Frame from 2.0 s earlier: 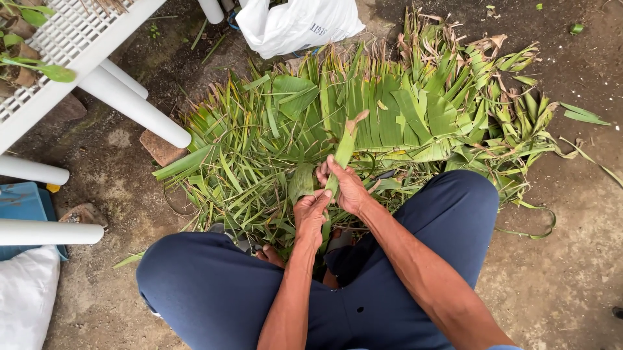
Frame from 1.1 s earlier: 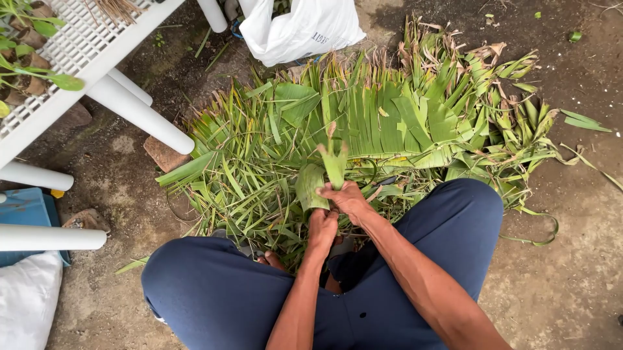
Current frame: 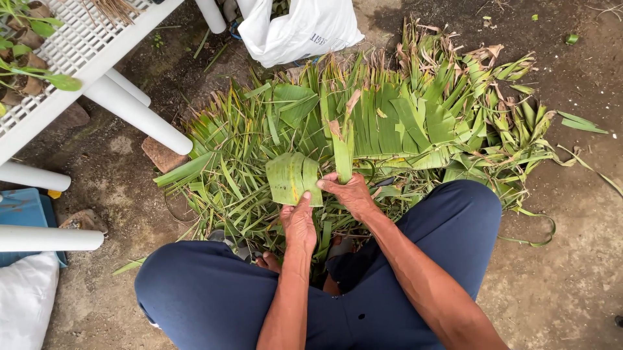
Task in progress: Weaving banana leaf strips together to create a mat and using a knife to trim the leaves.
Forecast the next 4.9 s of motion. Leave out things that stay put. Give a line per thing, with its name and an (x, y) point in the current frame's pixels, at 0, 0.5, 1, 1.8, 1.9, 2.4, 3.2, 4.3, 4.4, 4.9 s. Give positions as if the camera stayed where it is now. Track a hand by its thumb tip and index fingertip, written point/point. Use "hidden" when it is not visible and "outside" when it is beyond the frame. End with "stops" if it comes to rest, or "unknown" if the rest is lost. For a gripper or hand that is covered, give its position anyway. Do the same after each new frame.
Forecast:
bundle of banana leaf strips: (343, 156) (374, 162) (354, 158) (326, 164) (326, 164) (328, 164) (329, 164) (362, 164) (357, 173) (402, 162)
wide banana leaf piece: (293, 179) (285, 193) (283, 185) (293, 187) (294, 188) (295, 188) (298, 187) (295, 188) (304, 185) (326, 164)
left hand: (306, 198)/(295, 191) (288, 195)/(283, 188) (295, 199)/(287, 193) (303, 197)/(298, 195) (304, 198)/(299, 195) (308, 199)/(301, 196) (309, 199)/(306, 191) (310, 194)/(315, 194) (319, 193)/(322, 194) (331, 179)/(335, 180)
right hand: (320, 185)/(325, 180) (373, 146)/(372, 145) (339, 160)/(333, 174) (315, 194)/(317, 194) (315, 194)/(319, 194) (316, 193)/(321, 195) (313, 193)/(316, 191) (343, 177)/(343, 190) (339, 187)/(342, 196) (373, 166)/(376, 169)

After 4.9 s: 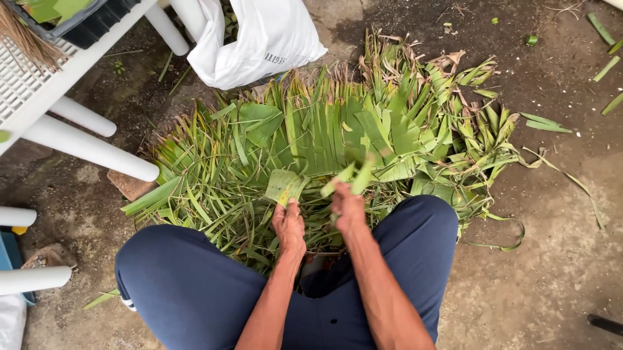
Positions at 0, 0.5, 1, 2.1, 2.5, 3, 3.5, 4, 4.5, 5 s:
bundle of banana leaf strips: (360, 179) (334, 176) (312, 204) (313, 176) (381, 143) (310, 176) (317, 171) (308, 173) (304, 173) (320, 170)
wide banana leaf piece: (284, 186) (282, 194) (258, 207) (276, 186) (251, 200) (275, 194) (286, 187) (282, 190) stops
left hand: (290, 200)/(295, 201) (289, 208)/(294, 210) (268, 217)/(270, 214) (277, 206)/(279, 198) (248, 214)/(250, 203) (282, 211)/(285, 204) (282, 211)/(285, 201) (285, 212)/(287, 207) stops
right hand: (332, 184)/(335, 188) (326, 183)/(324, 186) (309, 194)/(303, 211) (295, 204)/(302, 203) (404, 149)/(403, 151) (303, 191)/(302, 199) (305, 203)/(309, 201) (299, 205)/(304, 205) (297, 207)/(299, 208) (301, 192)/(305, 189)

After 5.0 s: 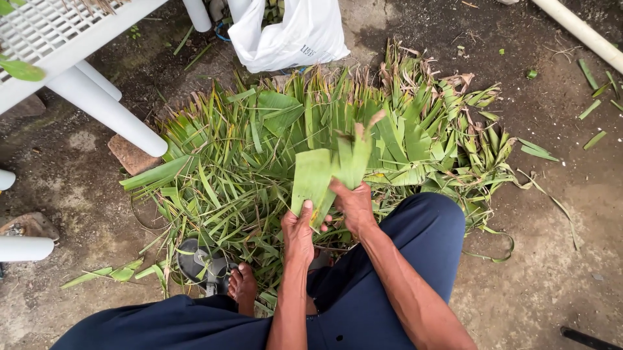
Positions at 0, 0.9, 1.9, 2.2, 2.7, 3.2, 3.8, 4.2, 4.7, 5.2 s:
bundle of banana leaf strips: (352, 163) (338, 180) (367, 174) (350, 174) (336, 165) (334, 170) (353, 170) (355, 168) (339, 166) (371, 163)
wide banana leaf piece: (311, 182) (289, 180) (297, 170) (296, 174) (306, 171) (302, 179) (303, 183) (281, 185) (283, 187) (306, 174)
left hand: (308, 200)/(316, 200) (293, 198)/(304, 198) (298, 198)/(309, 200) (298, 199)/(310, 203) (313, 199)/(311, 193) (302, 200)/(298, 195) (293, 200)/(303, 204) (283, 201)/(295, 203) (290, 200)/(303, 197) (309, 199)/(322, 200)
right hand: (331, 183)/(333, 181) (315, 194)/(322, 195) (352, 170)/(351, 174) (339, 173)/(329, 179) (315, 191)/(321, 194) (312, 199)/(320, 196) (344, 176)/(337, 161) (337, 170)/(332, 181) (316, 192)/(322, 188) (355, 159)/(352, 164)

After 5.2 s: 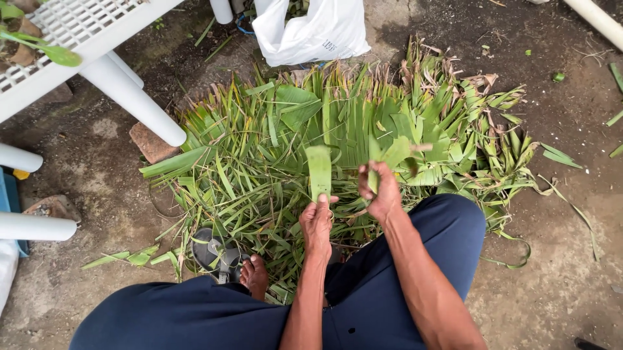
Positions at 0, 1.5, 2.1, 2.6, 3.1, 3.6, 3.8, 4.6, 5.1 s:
bundle of banana leaf strips: (386, 163) (359, 164) (357, 165) (360, 163) (343, 170) (341, 171) (340, 171) (334, 178) (331, 181)
wide banana leaf piece: (319, 172) (331, 180) (330, 181) (335, 179) (323, 179) (323, 179) (321, 179) (313, 185) (309, 181)
left hand: (322, 198)/(335, 198) (304, 194)/(312, 194) (302, 193)/(314, 195) (298, 189)/(294, 187) (317, 198)/(316, 194) (320, 199)/(317, 196) (319, 201)/(317, 198) (318, 207)/(311, 203) (315, 206)/(307, 202)
right hand: (369, 159)/(366, 164) (333, 186)/(340, 188) (334, 184)/(341, 189) (339, 182)/(344, 187) (329, 192)/(335, 198) (327, 197)/(334, 203) (326, 198)/(332, 203) (318, 197)/(323, 201) (315, 208)/(319, 204)

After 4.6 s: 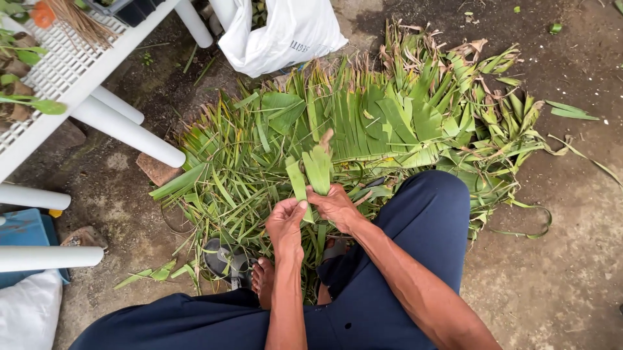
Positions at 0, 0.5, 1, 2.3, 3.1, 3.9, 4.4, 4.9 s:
bundle of banana leaf strips: (316, 173) (312, 176) (304, 182) (238, 95) (83, 137) (133, 178) (137, 176) (141, 174)
black-handled knife: (374, 183) (374, 183) (374, 183) hidden hidden hidden hidden (343, 155)
left hand: (305, 203)/(298, 200) (301, 202)/(294, 200) (306, 217)/(301, 211) (254, 91)/(278, 97) (96, 127)/(121, 118) (126, 151)/(153, 160) unknown
right hand: (303, 193)/(308, 196) (299, 204)/(303, 199) (300, 214)/(295, 208) (259, 166)/(264, 173) (364, 199)/(362, 185) unknown

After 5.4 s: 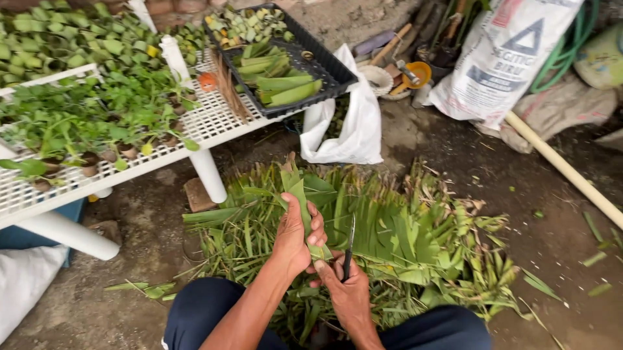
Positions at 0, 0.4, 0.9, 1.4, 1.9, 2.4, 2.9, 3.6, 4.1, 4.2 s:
bundle of banana leaf strips: (303, 209) (341, 247) (350, 258) (350, 261) (333, 260) (307, 261) (304, 249) (284, 232) (280, 221) (284, 230)
black-handled knife: (349, 253) (389, 274) (397, 293) (402, 292) (391, 293) (369, 282) (357, 259) (344, 259) (344, 249) (348, 249)
left hand: (282, 194)/(310, 213) (304, 229)/(349, 231) (336, 252)/(359, 239) (348, 260)/(361, 254) (326, 234)/(336, 233) (260, 229)/(309, 229) (251, 256)/(306, 221) (262, 219)/(296, 213) (292, 218)/(307, 218) (272, 207)/(293, 215)
right hand: (319, 267)/(330, 272) (354, 284)/(372, 301) (370, 304)/(382, 309) (371, 303)/(388, 315) (359, 309)/(379, 321) (337, 303)/(360, 313) (325, 278)/(345, 287) (313, 277)/(332, 284) (317, 268)/(336, 277) (328, 266)/(332, 270)

